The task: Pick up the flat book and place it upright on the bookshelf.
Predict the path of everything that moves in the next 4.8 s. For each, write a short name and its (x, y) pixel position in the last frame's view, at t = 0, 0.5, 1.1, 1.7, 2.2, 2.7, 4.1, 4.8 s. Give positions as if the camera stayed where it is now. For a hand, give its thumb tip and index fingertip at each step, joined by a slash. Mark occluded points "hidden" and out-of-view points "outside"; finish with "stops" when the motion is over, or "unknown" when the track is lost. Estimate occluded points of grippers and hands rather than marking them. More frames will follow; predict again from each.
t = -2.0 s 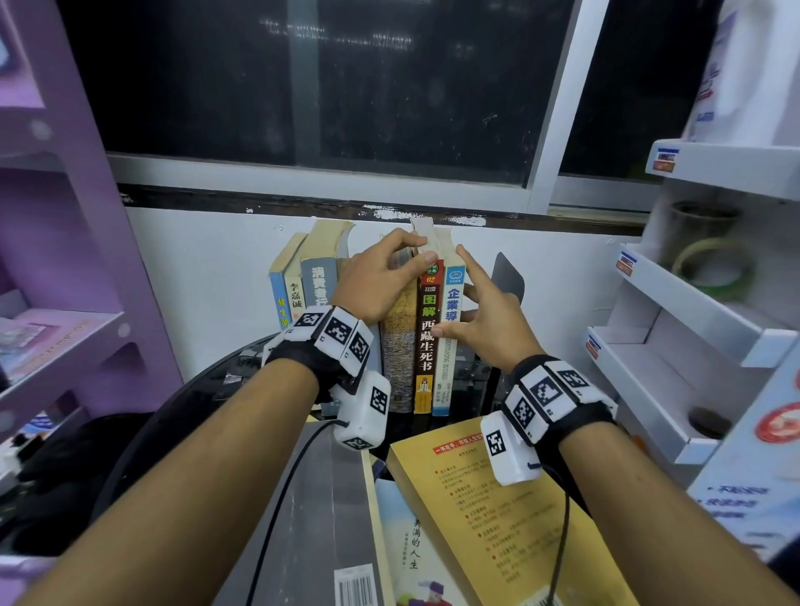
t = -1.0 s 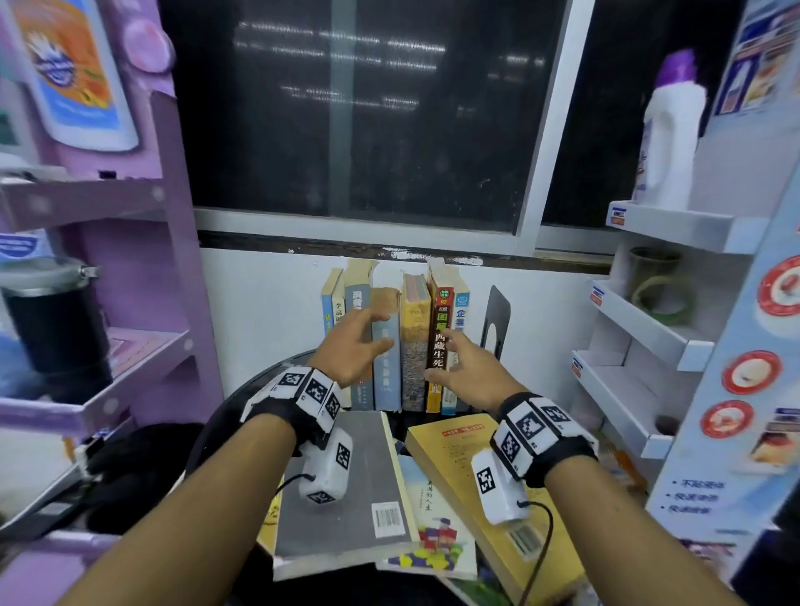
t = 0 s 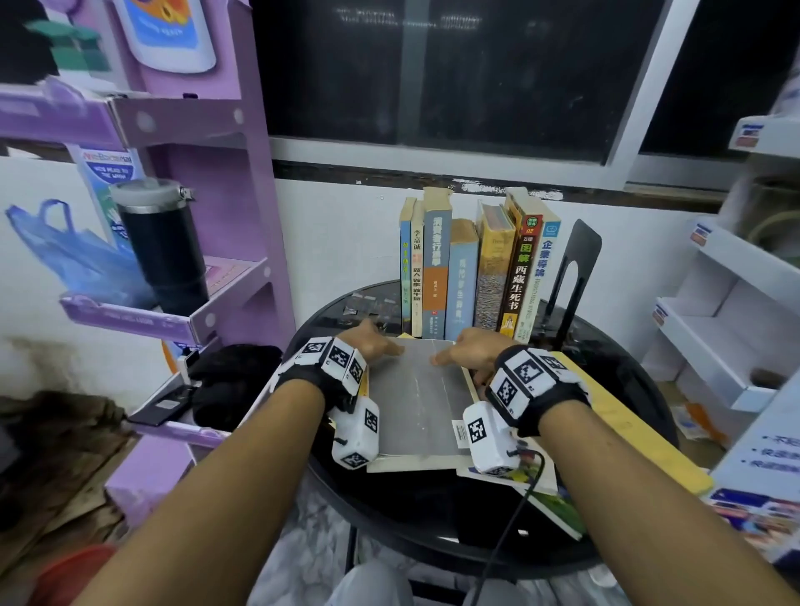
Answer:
gray paperback with barcode: (415, 400) (413, 404) (408, 332) (401, 325) (413, 334) (491, 324) (589, 270) (559, 274)
left hand: (401, 351)/(373, 336) (398, 361)/(377, 328) (390, 285)/(373, 258) (378, 238)/(377, 237) (392, 237)/(395, 238) (474, 215)/(475, 214) (551, 225)/(540, 202) (541, 227)/(537, 199)
right hand: (429, 358)/(457, 348) (428, 383)/(455, 364) (431, 293)/(456, 255) (415, 270)/(431, 250) (425, 275)/(422, 258) (514, 261)/(507, 238) (608, 221)/(608, 214) (553, 234)/(555, 225)

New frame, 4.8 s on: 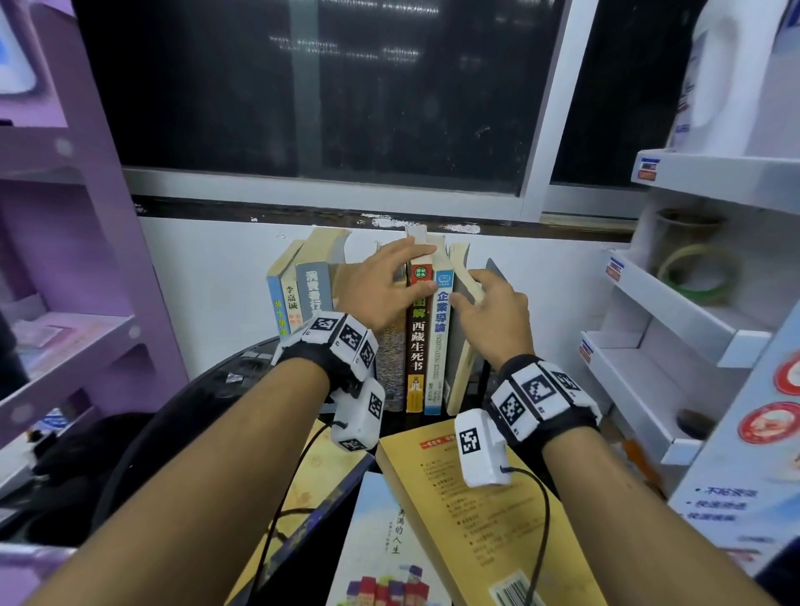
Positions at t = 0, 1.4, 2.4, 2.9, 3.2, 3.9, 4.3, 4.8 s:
thick yellow book with red banner and barcode: (481, 519) (481, 519) (481, 519) (481, 519) (481, 519) (485, 522) (481, 513) (494, 434)
left hand: (434, 278)/(430, 244) (432, 279)/(428, 245) (425, 299)/(416, 252) (417, 358)/(401, 323) (430, 421)/(400, 402) (433, 455)/(407, 431) (437, 447)/(420, 415) (448, 352)/(419, 325)
right hand: (450, 285)/(454, 273) (444, 350)/(449, 278) (453, 349)/(467, 303) (476, 417)/(493, 374) (485, 446)/(509, 409) (497, 474)/(509, 462) (505, 487)/(516, 455) (504, 399)/(536, 368)

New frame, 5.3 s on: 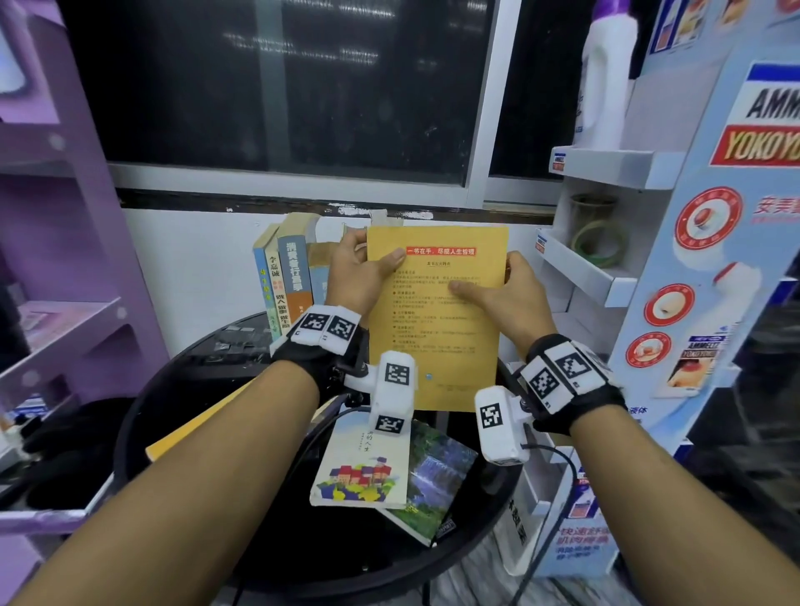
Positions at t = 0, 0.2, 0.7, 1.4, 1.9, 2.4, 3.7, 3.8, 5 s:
thick yellow book with red banner and barcode: (435, 319) (426, 329) (410, 335) (406, 339) (453, 335) (456, 311) (421, 277) (420, 277) (409, 274)
left hand: (404, 252)/(386, 237) (399, 262)/(381, 241) (385, 256)/(383, 239) (379, 253)/(370, 240) (391, 237)/(373, 218) (424, 235)/(390, 213) (417, 243)/(388, 214) stops
right hand: (451, 280)/(480, 263) (445, 276)/(469, 264) (420, 277)/(426, 251) (411, 281)/(409, 243) (461, 274)/(463, 241) (465, 256)/(470, 229) (412, 244)/(424, 223) (412, 245)/(425, 222) (412, 302)/(415, 244)

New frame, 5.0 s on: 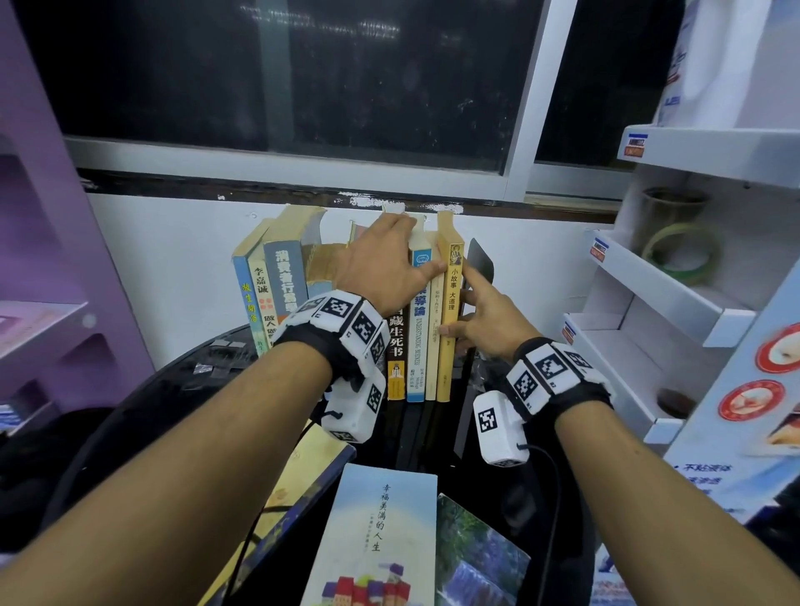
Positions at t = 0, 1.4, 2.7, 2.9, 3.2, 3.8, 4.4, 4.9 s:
small pale blue book with colorful houses: (378, 547) (378, 547) (381, 547) (379, 543) (386, 506) (443, 439) (505, 385) (481, 354)
left hand: (446, 256)/(411, 214) (415, 303)/(412, 275) (384, 515)/(383, 458) (383, 499)/(385, 444) (386, 461)/(376, 418) (434, 385)/(419, 352) (438, 267)/(439, 240) (456, 273)/(448, 230)
right hand: (441, 328)/(446, 252) (441, 358)/(453, 308) (402, 523)/(408, 483) (407, 514)/(406, 470) (414, 473)/(416, 437) (464, 386)/(457, 369) (525, 343)/(525, 342) (483, 327)/(481, 309)

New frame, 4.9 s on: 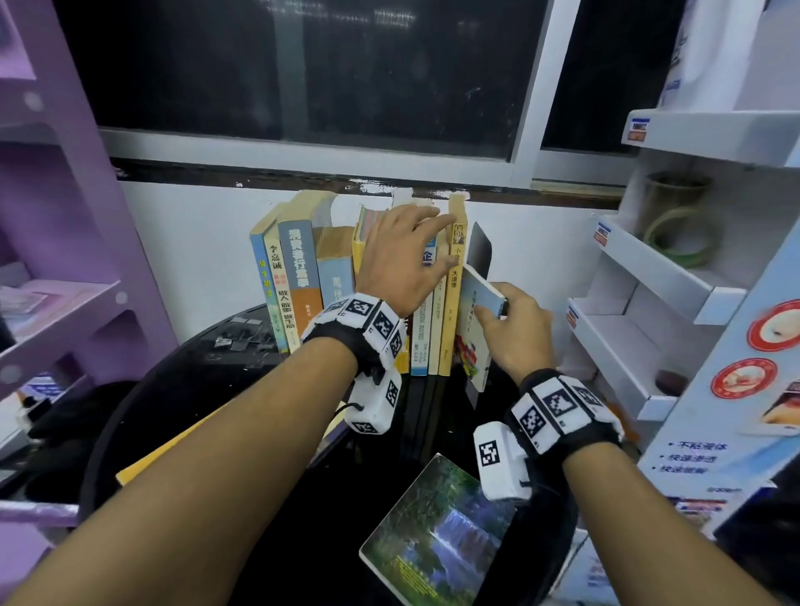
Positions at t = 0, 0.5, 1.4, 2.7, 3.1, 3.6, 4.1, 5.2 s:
small pale blue book with colorful houses: (478, 327) (465, 333) (463, 324) stops
small green book with waterfall cover: (440, 537) (440, 537) (440, 537) (440, 537) (440, 537) (442, 527) (442, 527) (447, 419)
left hand: (455, 251)/(448, 211) (446, 260)/(446, 216) (444, 261)/(445, 217) (441, 267)/(448, 216) (427, 306)/(431, 266) (446, 468)/(435, 439) (438, 495)/(438, 455) (438, 389)/(434, 354)
right hand: (481, 303)/(480, 286) (451, 316)/(462, 285) (455, 344)/(455, 291) (457, 349)/(463, 315) (468, 404)/(470, 383) (459, 500)/(473, 470) (475, 530)/(478, 488) (471, 415)/(464, 389)

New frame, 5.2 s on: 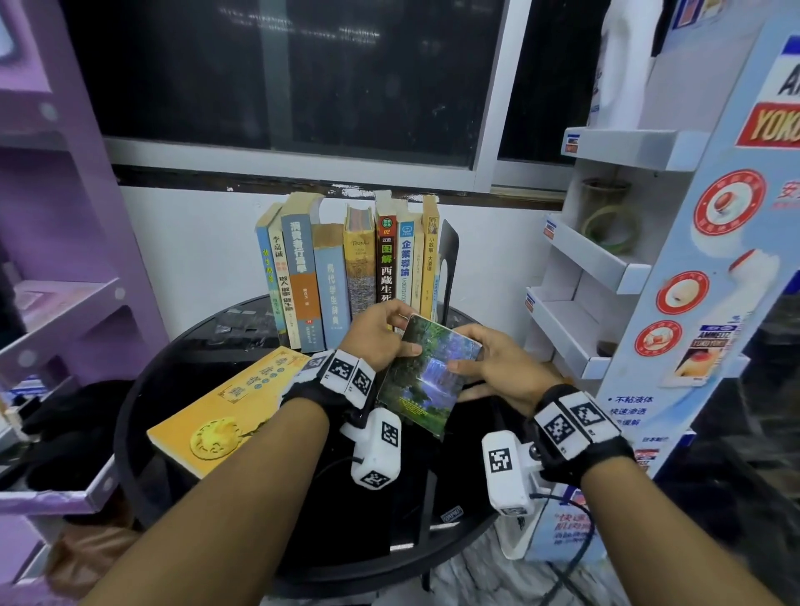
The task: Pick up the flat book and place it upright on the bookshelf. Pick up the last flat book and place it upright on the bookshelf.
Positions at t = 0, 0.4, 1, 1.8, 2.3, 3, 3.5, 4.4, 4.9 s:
small green book with waterfall cover: (428, 374) (458, 344) (453, 319) (440, 306) (439, 308) (438, 310) (439, 308) (435, 311) (433, 313)
left hand: (419, 348)/(415, 321) (426, 260)/(426, 236) (439, 241)/(431, 210) (438, 243)/(427, 211) (438, 243)/(428, 210) (436, 242)/(427, 210) (435, 244)/(426, 210) (374, 267)/(378, 245) (275, 349)/(261, 330)
right hand: (446, 365)/(441, 345) (470, 331)/(466, 315) (458, 309)/(452, 295) (435, 307)/(432, 277) (435, 309)/(438, 277) (436, 310)/(436, 277) (434, 310)/(439, 277) (401, 321)/(416, 298) (306, 359)/(338, 343)

